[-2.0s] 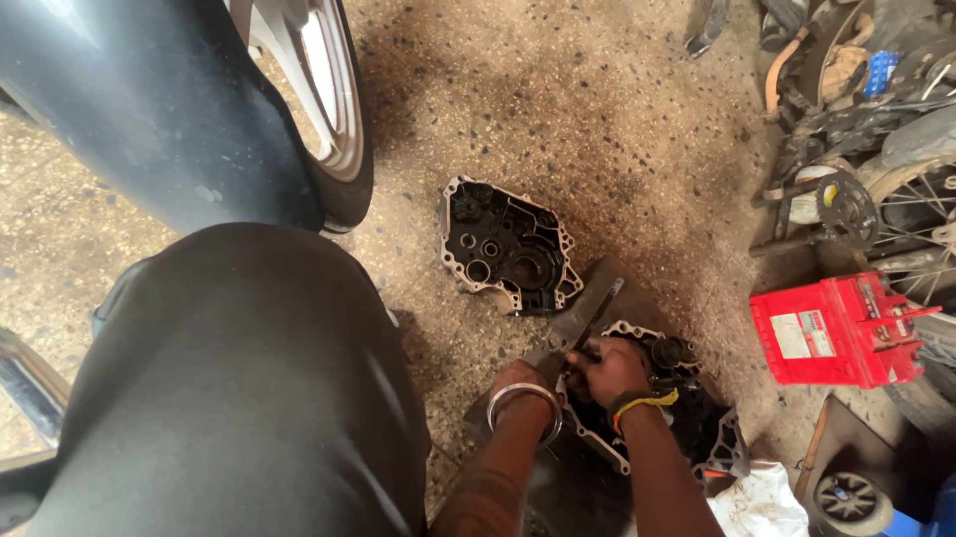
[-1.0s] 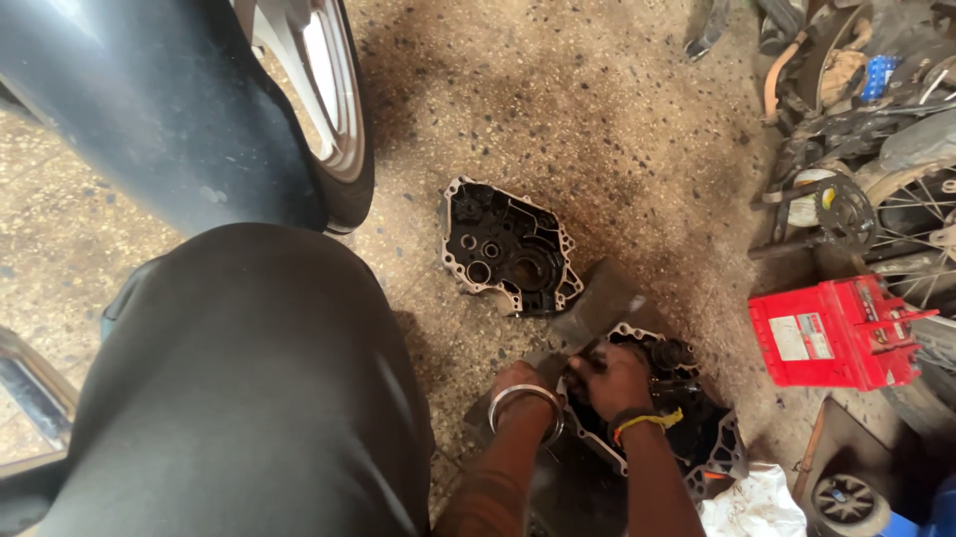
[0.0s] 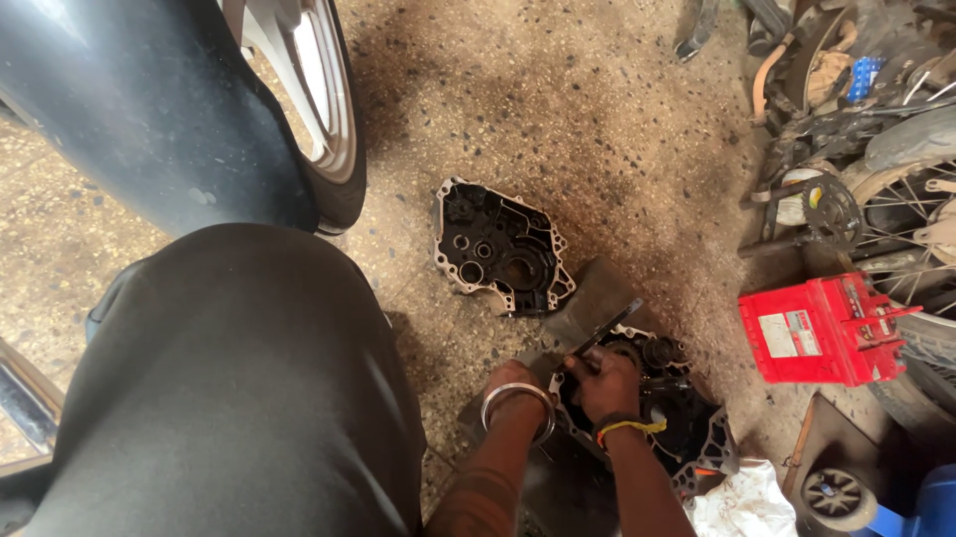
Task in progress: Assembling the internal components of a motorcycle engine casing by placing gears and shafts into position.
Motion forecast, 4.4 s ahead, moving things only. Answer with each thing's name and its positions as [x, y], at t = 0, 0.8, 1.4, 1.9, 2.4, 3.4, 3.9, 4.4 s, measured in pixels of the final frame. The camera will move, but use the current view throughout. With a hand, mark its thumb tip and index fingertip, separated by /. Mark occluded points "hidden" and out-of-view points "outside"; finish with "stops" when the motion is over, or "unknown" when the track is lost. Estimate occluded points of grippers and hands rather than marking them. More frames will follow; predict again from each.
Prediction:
flat metal scraper blade: [600, 333] [611, 347] [594, 330] [619, 328] [594, 351] [598, 349] [598, 331] [601, 333]
right hand: [567, 359]/[569, 359] [569, 363]/[578, 362] [564, 357]/[574, 354] [580, 344]/[576, 346] [572, 351]/[592, 339] [573, 348]/[586, 352] [568, 349]/[587, 361] [570, 347]/[573, 358]

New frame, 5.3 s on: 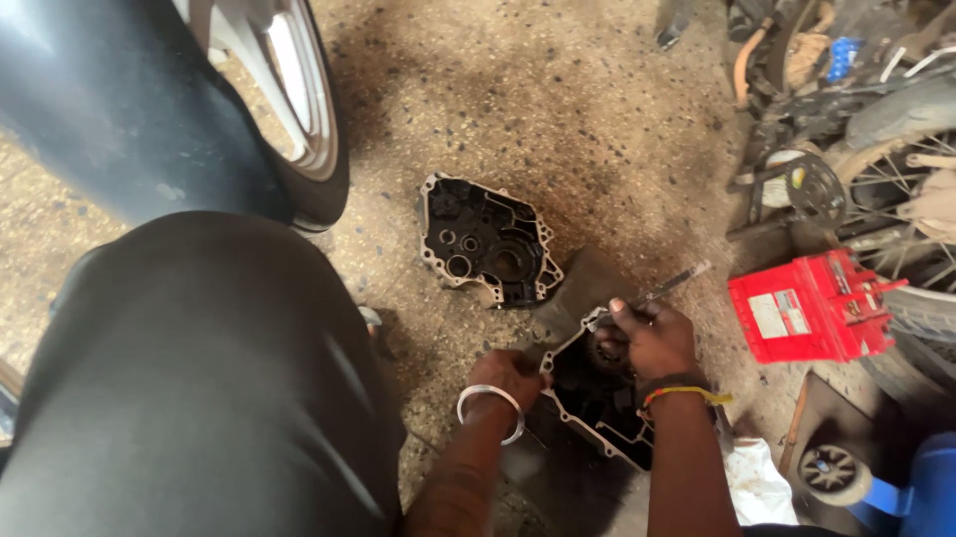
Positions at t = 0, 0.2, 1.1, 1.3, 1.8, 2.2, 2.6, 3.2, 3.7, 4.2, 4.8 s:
flat metal scraper blade: [657, 292] [660, 307] [707, 420] [826, 447] [748, 504] outside outside outside outside outside outside
left hand: [549, 382]/[531, 372] [530, 369]/[531, 361] [559, 422]/[535, 409] [505, 368]/[496, 354] [578, 337]/[573, 324] [579, 343]/[568, 332] [541, 352]/[523, 331] [555, 352]/[545, 341] [566, 368]/[554, 366] [552, 373]/[554, 371] [546, 412]/[555, 387]
right hand: [616, 304]/[615, 309] [625, 326]/[623, 326] [671, 415]/[658, 418] [780, 433]/[753, 424] outside outside outside outside outside stops

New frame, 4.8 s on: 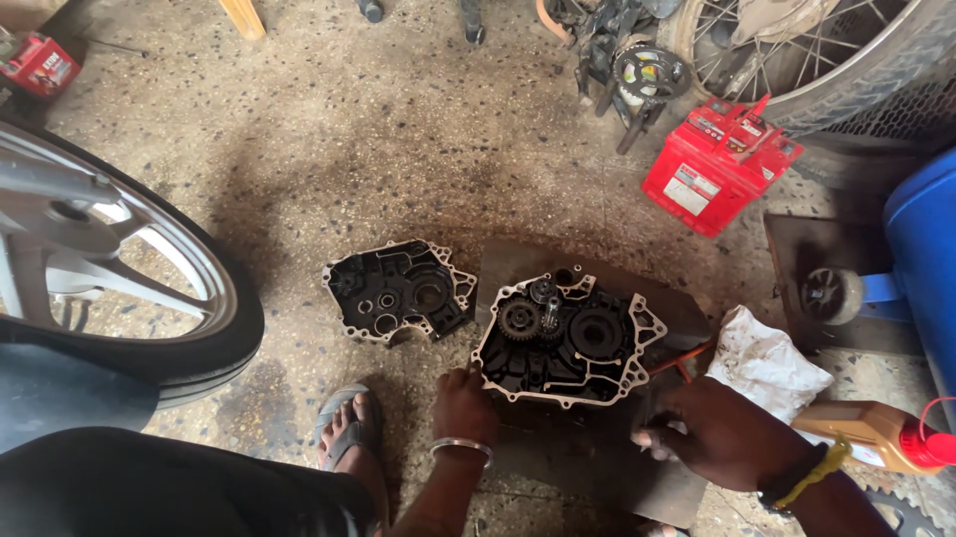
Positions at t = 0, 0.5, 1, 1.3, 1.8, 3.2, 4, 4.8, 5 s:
flat metal scraper blade: [647, 413] [647, 414] [643, 411] [650, 416] [640, 414] [646, 366] [696, 294] [625, 350] [582, 419]
left hand: [480, 392]/[479, 367] [468, 367]/[478, 355] [482, 384]/[481, 364] [489, 391]/[483, 385] [505, 405]/[506, 383] [508, 402]/[499, 401] [570, 407]/[572, 399] [465, 390]/[459, 392] [454, 393]/[442, 386]
right hand: [649, 435]/[645, 431] [650, 437]/[646, 432] [645, 434]/[642, 433] [642, 440]/[649, 436] [637, 445]/[641, 441] [631, 381]/[647, 384] [680, 325]/[678, 334] [620, 358]/[607, 353] [582, 391]/[565, 387]

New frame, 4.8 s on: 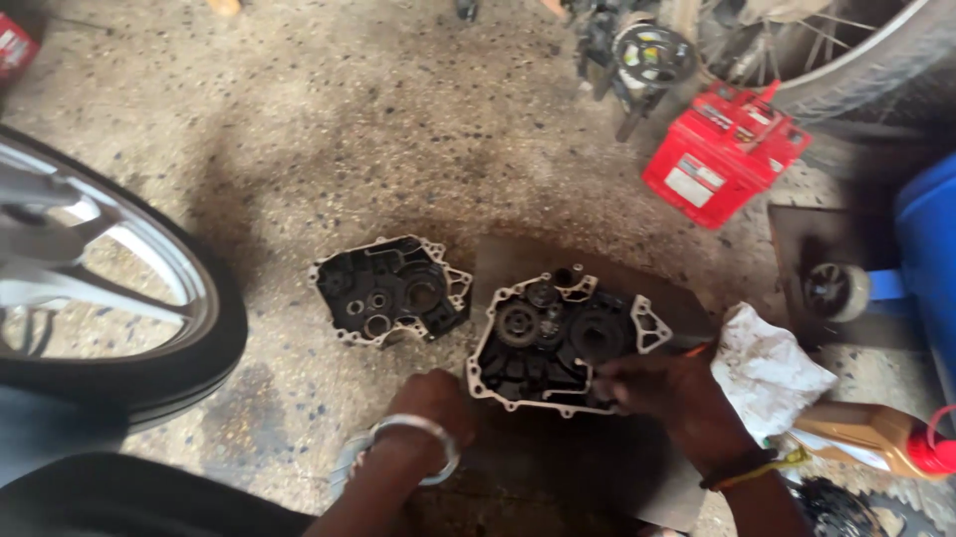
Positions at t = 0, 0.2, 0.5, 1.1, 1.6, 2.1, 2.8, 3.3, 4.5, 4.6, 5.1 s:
flat metal scraper blade: [627, 374] [579, 443] [521, 402] [507, 410] [498, 406] [504, 415] [502, 415] [493, 406] [497, 419] [495, 409] [494, 407]
left hand: [455, 409]/[449, 409] [444, 408]/[432, 400] [466, 427]/[456, 419] [481, 388]/[474, 393] [489, 394]/[472, 403] [491, 396]/[471, 403] [489, 395]/[471, 401] stops
right hand: [623, 384]/[608, 375] [580, 415]/[562, 407] [532, 411]/[511, 389] [499, 413]/[497, 402] [497, 410]/[501, 403] [503, 415]/[499, 408] [497, 413]/[497, 410] [491, 408]/[491, 402] [499, 420]/[503, 416] [497, 415]/[502, 411] [495, 412]/[491, 400]

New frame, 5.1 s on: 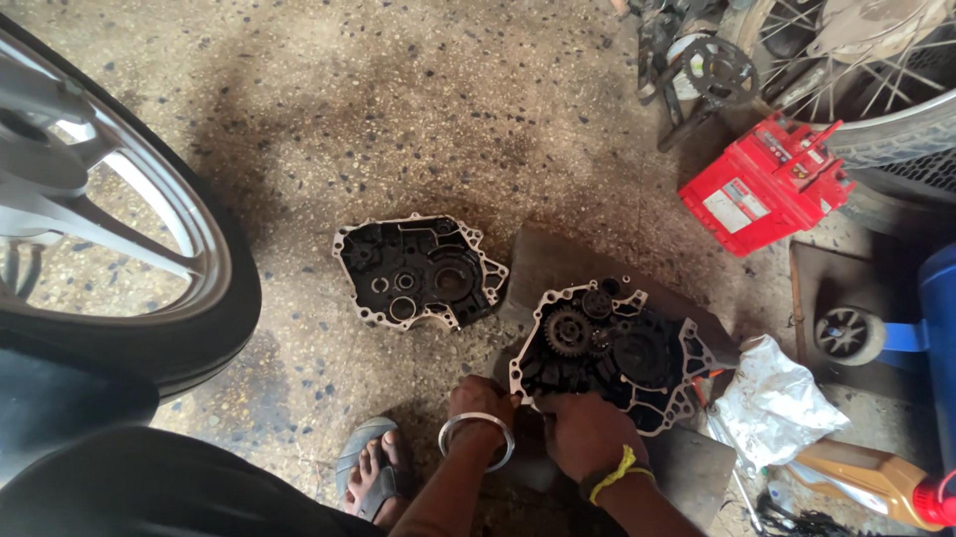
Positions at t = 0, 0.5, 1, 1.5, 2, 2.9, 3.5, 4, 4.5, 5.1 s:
left hand: [519, 397]/[504, 400] [506, 412]/[491, 412] [507, 409]/[492, 407] [509, 406]/[494, 405] [510, 402]/[499, 407] [515, 368]/[503, 384] [509, 373]/[497, 380] [519, 379]/[491, 393] [517, 377]/[496, 391] [510, 384]/[493, 379]
right hand: [549, 424]/[541, 409] [543, 452]/[532, 437] [538, 430]/[530, 416] [544, 427]/[532, 411] [536, 425]/[522, 407] [541, 426]/[536, 407] [543, 402]/[535, 391] [539, 413]/[532, 401] [545, 421]/[538, 405] [541, 415]/[538, 407]

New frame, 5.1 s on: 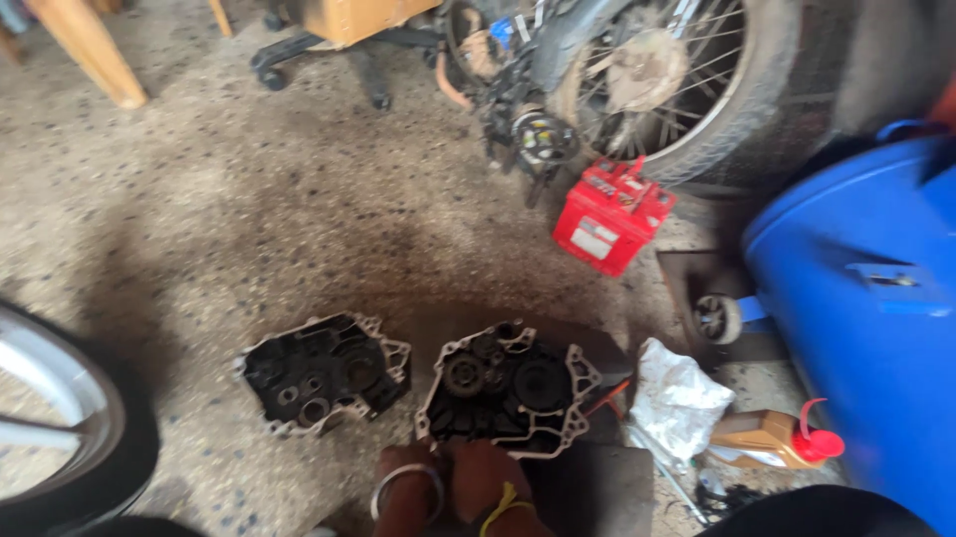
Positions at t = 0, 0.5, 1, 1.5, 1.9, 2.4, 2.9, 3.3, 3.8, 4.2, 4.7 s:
flat metal scraper blade: hidden hidden hidden hidden hidden hidden [445, 444] [452, 445] [462, 440] [457, 435] [468, 437]
left hand: [438, 449]/[423, 450] [430, 443]/[420, 445] [416, 430]/[397, 454] [414, 435]/[395, 465] [414, 436]/[394, 462] [407, 449]/[408, 447] [413, 451]/[416, 436] [416, 444]/[419, 435] [422, 441]/[415, 434] [423, 444]/[418, 436] [441, 449]/[422, 441]
right hand: [458, 466]/[457, 461] [455, 481]/[458, 479] [452, 461]/[448, 453] [458, 468]/[452, 458] [451, 458]/[453, 464] [456, 450]/[456, 453] [460, 454]/[457, 453] [457, 452]/[452, 448] [468, 447]/[468, 439] [463, 444]/[468, 444] [475, 448]/[474, 448]

